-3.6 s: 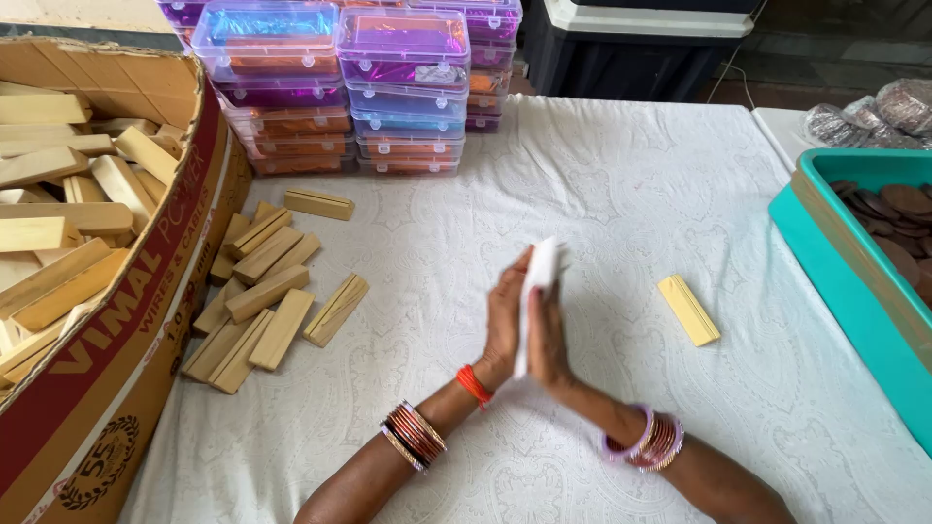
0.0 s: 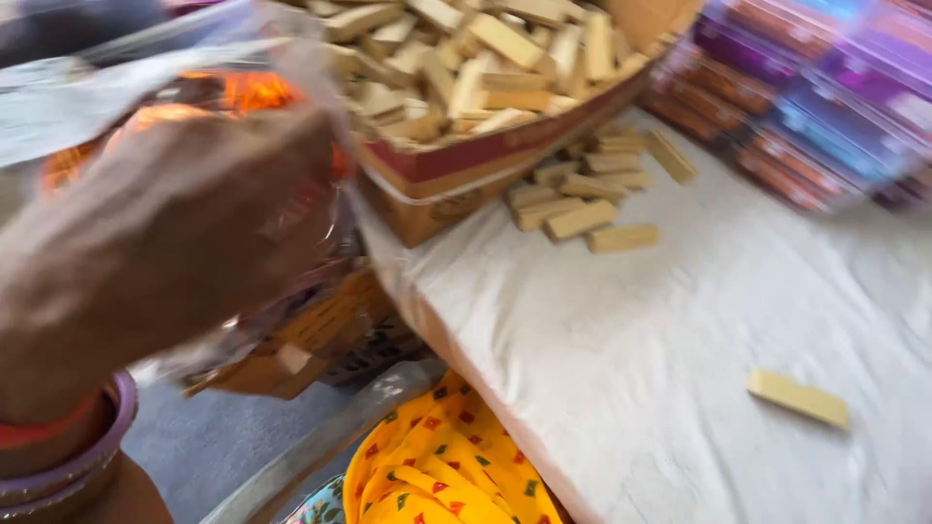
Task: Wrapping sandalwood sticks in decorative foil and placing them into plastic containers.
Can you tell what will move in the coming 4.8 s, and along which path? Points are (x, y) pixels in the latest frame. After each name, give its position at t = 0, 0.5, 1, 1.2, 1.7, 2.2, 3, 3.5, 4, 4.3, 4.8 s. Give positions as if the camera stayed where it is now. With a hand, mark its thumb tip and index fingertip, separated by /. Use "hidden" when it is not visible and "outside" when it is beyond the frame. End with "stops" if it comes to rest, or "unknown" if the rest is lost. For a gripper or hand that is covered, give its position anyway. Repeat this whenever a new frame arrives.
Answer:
grooved sandalwood stick: (798, 399) outside outside outside outside outside (857, 369) (804, 385) stops
grooved sandalwood stick: outside outside outside outside outside outside outside outside outside outside (859, 475)
orange and silver foil sheet: hidden (774, 389) (784, 400) (784, 422) (776, 404) (780, 441) (764, 434) (748, 416) stops
left hand: (303, 203)/(297, 172) (858, 303)/(837, 301) (788, 319)/(775, 319) (778, 341)/(775, 332) (772, 335)/(804, 317) (762, 401)/(771, 342) (787, 331)/(802, 316) (796, 333)/(804, 325) (802, 336)/(800, 333) (813, 346)/(807, 336) (811, 346)/(789, 341)

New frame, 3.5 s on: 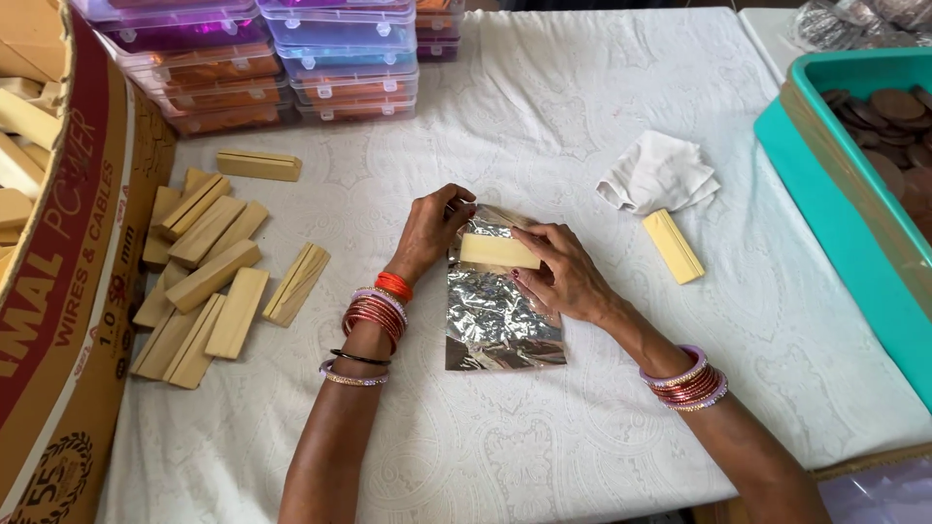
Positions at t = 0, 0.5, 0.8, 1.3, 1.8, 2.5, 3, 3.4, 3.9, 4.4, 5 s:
grooved sandalwood stick: (673, 246) (673, 246) (676, 243) (569, 285) (503, 250) (503, 246) (500, 259) (499, 263) (500, 260) (503, 256) hidden
left hand: (471, 209)/(471, 197) (475, 209)/(474, 206) (484, 212)/(478, 205) (485, 210)/(475, 217) (483, 210)/(480, 216) (481, 210)/(478, 217) (481, 209)/(477, 219) (481, 207)/(478, 216) (480, 206)/(476, 214) (475, 240)/(472, 238) (464, 267)/(470, 257)
right hand: (516, 278)/(512, 231) (546, 252)/(542, 229) (652, 228)/(682, 209) (578, 317)/(563, 271) (512, 268)/(507, 225) (513, 271)/(507, 224) (514, 283)/(500, 239) (512, 288)/(498, 245) (526, 248)/(514, 211) (541, 234)/(531, 225) (549, 271)/(540, 261)

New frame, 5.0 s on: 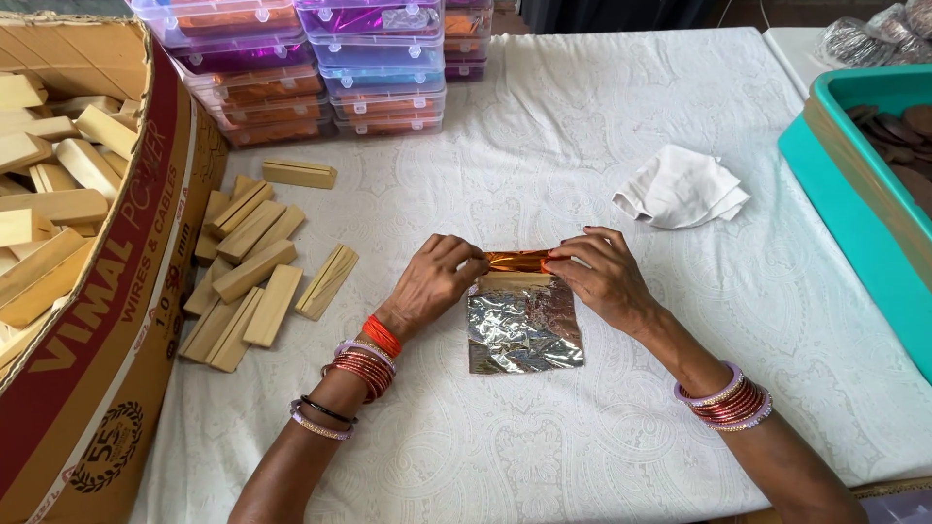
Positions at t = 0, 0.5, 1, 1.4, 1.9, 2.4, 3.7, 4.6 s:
left hand: (477, 273)/(483, 264) (518, 256)/(508, 237) (515, 263)/(499, 258) (512, 266)/(496, 258) (525, 287)/(500, 259) (515, 283)/(497, 264) (511, 306)/(506, 262) (522, 311)/(508, 297)
right hand: (557, 278)/(549, 268) (565, 280)/(550, 273) (557, 274)/(558, 258) (538, 277)/(528, 252) (536, 287)/(531, 263) (537, 286)/(534, 273) (538, 301)/(532, 276) (549, 308)/(537, 286)

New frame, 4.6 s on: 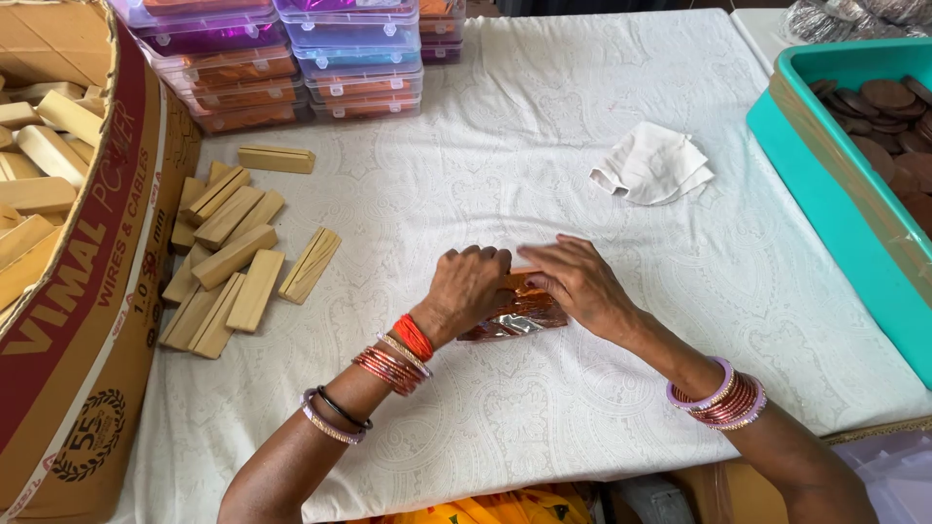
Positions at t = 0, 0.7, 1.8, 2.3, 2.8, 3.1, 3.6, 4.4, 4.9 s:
orange and silver foil sheet: (517, 303) (512, 309) (525, 325) (526, 327) (525, 327) (527, 330) (527, 327) stops
clear plastic container: hidden hidden hidden hidden (753, 291) (518, 198) (514, 232) (520, 235) (521, 240)
left hand: (509, 290)/(495, 277) (501, 326)/(500, 295) (501, 343)/(506, 308) (503, 347)/(506, 312) (504, 347)/(506, 312) (507, 348)/(507, 316) (507, 346)/(509, 312) (512, 345)/(513, 296) (508, 345)/(507, 273)
right hand: (535, 286)/(523, 265) (536, 329)/(528, 319) outside/(895, 494) unknown

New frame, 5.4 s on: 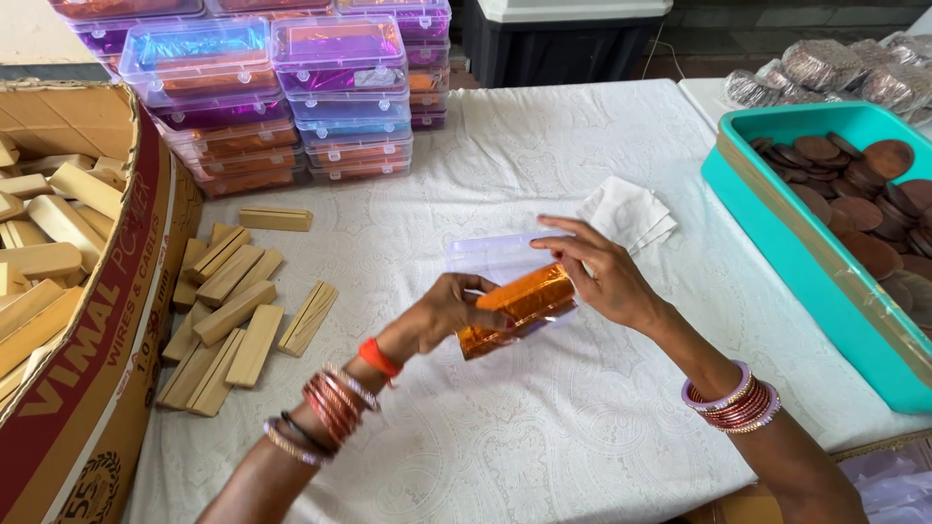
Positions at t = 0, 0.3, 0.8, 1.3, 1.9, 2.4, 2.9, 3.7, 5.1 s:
orange and silver foil sheet: (515, 310) (502, 285) (500, 285) (503, 273) (490, 276) (491, 284) (497, 270) (497, 270) (496, 88)
clear plastic container: (502, 271) (513, 286) (513, 286) (513, 286) (513, 286) (513, 292) (502, 287) (513, 285) (501, 103)
left hand: (503, 328)/(501, 297) (501, 293)/(492, 271) (506, 298)/(496, 272) (503, 287)/(491, 272) (447, 295)/(437, 271) (466, 300)/(476, 240) (465, 344)/(471, 295) (448, 366)/(438, 311) (446, 361)/(447, 356)
right hand: (559, 262)/(537, 245) (536, 329)/(511, 265) (523, 300)/(510, 271) (527, 295)/(516, 258) (510, 292)/(499, 260) (511, 289)/(495, 268) (554, 347)/(535, 337) (540, 317)/(528, 307) (518, 120)/(513, 111)

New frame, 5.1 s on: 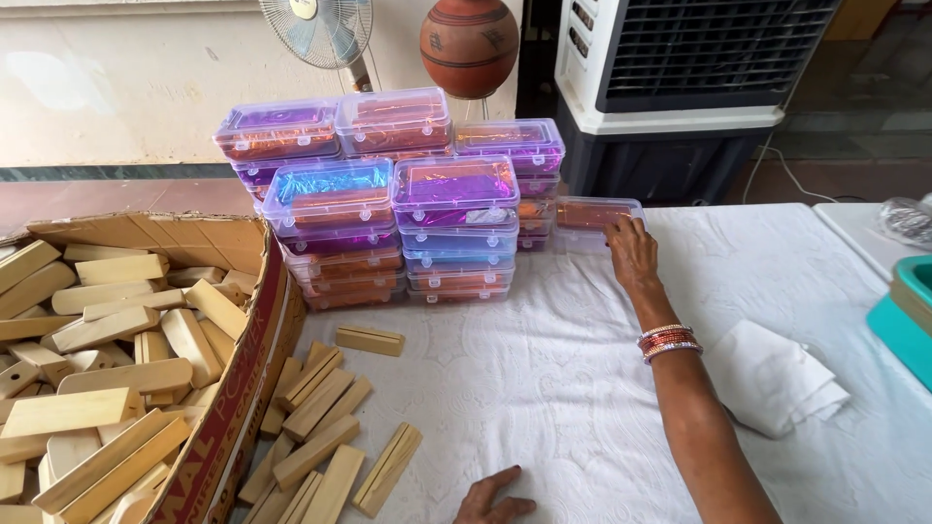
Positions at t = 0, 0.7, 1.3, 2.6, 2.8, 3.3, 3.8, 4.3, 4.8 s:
white cloth: (772, 378) (772, 378) hidden (732, 379) (750, 371) (771, 364) (612, 422) (627, 416) (638, 426)
grooved sandalwood stick: (386, 469) (386, 469) (386, 469) (596, 440) (635, 435) (626, 426) hidden hidden hidden
left hand: (526, 516)/(527, 508) outside/(533, 519) (477, 460)/(485, 439) (613, 423)/(587, 400) (636, 411)/(625, 401) (598, 385)/(619, 383) (542, 378)/(588, 367) (564, 375)/(591, 359) (567, 380)/(612, 366)
right hand: (613, 240)/(608, 231) (610, 252)/(601, 232) (658, 344)/(657, 308) (753, 361)/(745, 334) (706, 366)/(708, 341) (726, 348)/(728, 339) (596, 454)/(595, 412) (608, 399)/(621, 347) (591, 395)/(606, 348)

